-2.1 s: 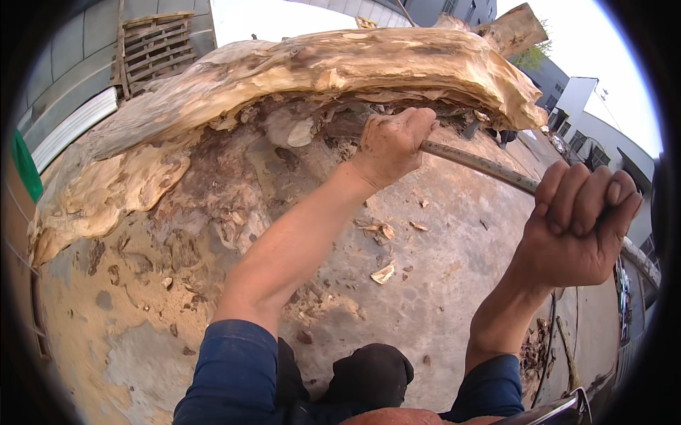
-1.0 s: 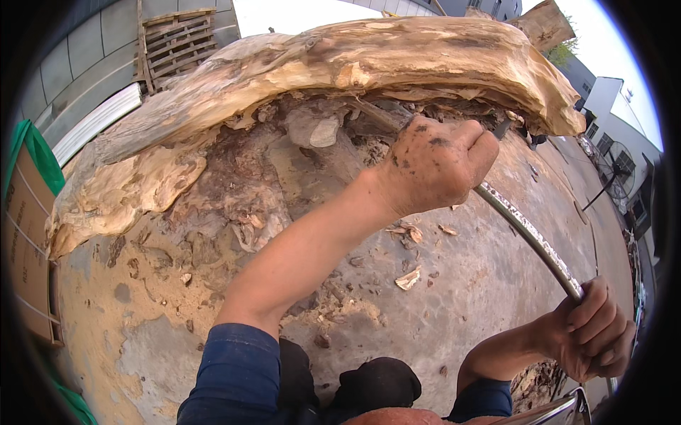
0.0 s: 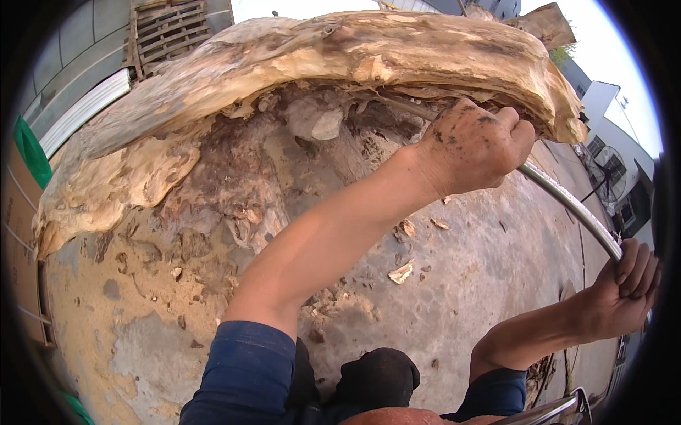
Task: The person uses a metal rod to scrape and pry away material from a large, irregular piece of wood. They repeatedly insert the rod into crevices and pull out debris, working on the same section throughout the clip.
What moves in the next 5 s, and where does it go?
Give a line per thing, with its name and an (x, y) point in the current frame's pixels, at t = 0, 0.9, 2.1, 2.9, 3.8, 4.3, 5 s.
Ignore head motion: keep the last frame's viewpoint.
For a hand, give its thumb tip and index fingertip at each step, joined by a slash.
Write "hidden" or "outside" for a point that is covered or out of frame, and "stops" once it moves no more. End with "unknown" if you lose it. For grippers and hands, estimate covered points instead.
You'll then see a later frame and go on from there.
long metal rod: (545, 183) (514, 178) (500, 118) (525, 185) (530, 168) (528, 152) (523, 146)
left hand: (505, 144)/(503, 142) (444, 117)/(460, 105) (445, 90)/(461, 74) (486, 120)/(503, 100) (493, 110)/(503, 90) (484, 100)/(498, 81) (441, 108)/(483, 81)

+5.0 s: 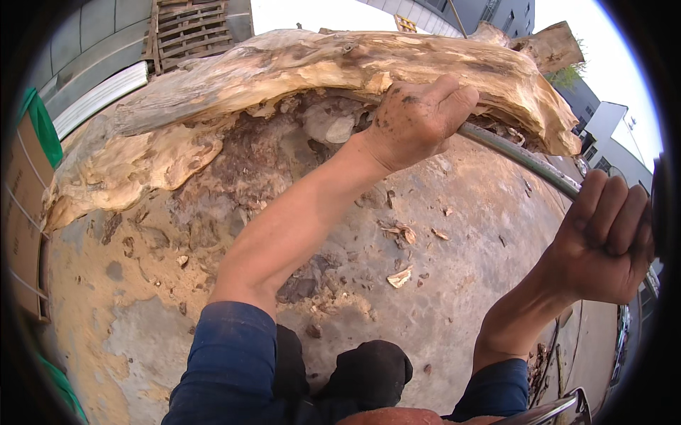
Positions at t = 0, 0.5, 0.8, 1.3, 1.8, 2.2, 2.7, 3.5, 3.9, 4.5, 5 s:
long metal rod: (500, 146) (491, 167) (497, 182) (479, 166) (470, 167) (491, 192) (494, 173) (519, 132) (495, 159) (499, 150) (470, 203)
left hand: (438, 117)/(473, 95) (437, 141)/(458, 125) (452, 145)/(476, 126) (429, 129)/(453, 118) (425, 141)/(435, 132) (441, 147)/(464, 136) (444, 136)/(454, 135) (480, 136)/(513, 118) (464, 125)/(465, 126) (462, 130)/(461, 127) (426, 176)/(433, 167)
right hand: (650, 219)/(627, 258) (655, 198)/(620, 212) (643, 253)/(614, 266) (624, 233)/(592, 241) (612, 178)/(585, 187) (620, 295)/(594, 292) (623, 248)/(599, 257) (622, 158)/(608, 167) (616, 213)/(595, 227) (598, 194)/(590, 211) (593, 220)/(572, 235)

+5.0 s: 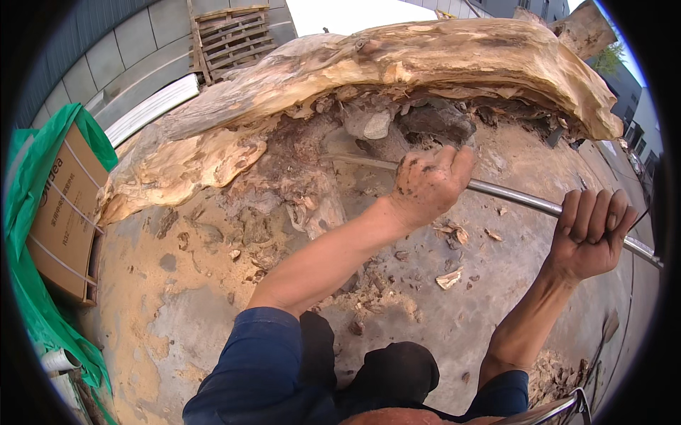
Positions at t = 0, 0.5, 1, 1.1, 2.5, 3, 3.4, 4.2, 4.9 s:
long metal rod: (502, 192) (496, 173) (503, 179) (507, 164) (489, 110) (474, 125) (478, 120) (458, 76) (468, 85)
left hand: (459, 166)/(465, 156) (464, 141)/(468, 129) (482, 134)/(472, 123) (488, 116)/(476, 105) (456, 66)/(441, 64) (444, 100)/(439, 95) (449, 87)/(442, 90) (440, 90)/(435, 47) (455, 110)/(438, 50)
right hand: (636, 208)/(614, 228) (637, 235)/(607, 254) unknown

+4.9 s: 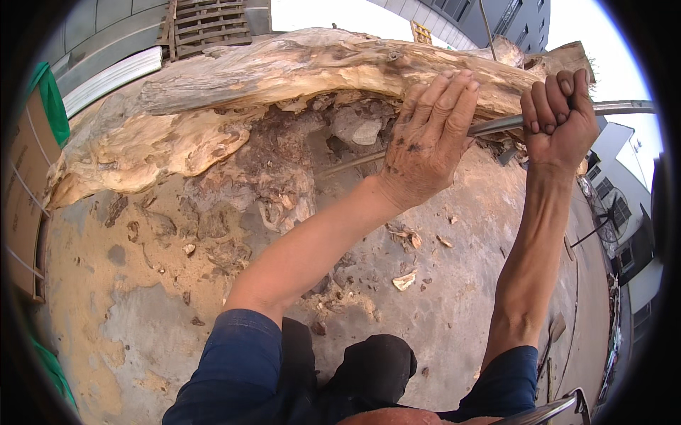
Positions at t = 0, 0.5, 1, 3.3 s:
long metal rod: (490, 126) (496, 192) (458, 192) (408, 36)
left hand: (465, 141)/(478, 92) (472, 171)/(460, 168) (416, 172)/(416, 170) (426, 77)/(414, 69)
right hand: (585, 73)/(568, 94) (637, 211)/(622, 231) (592, 177)/(566, 197) unknown

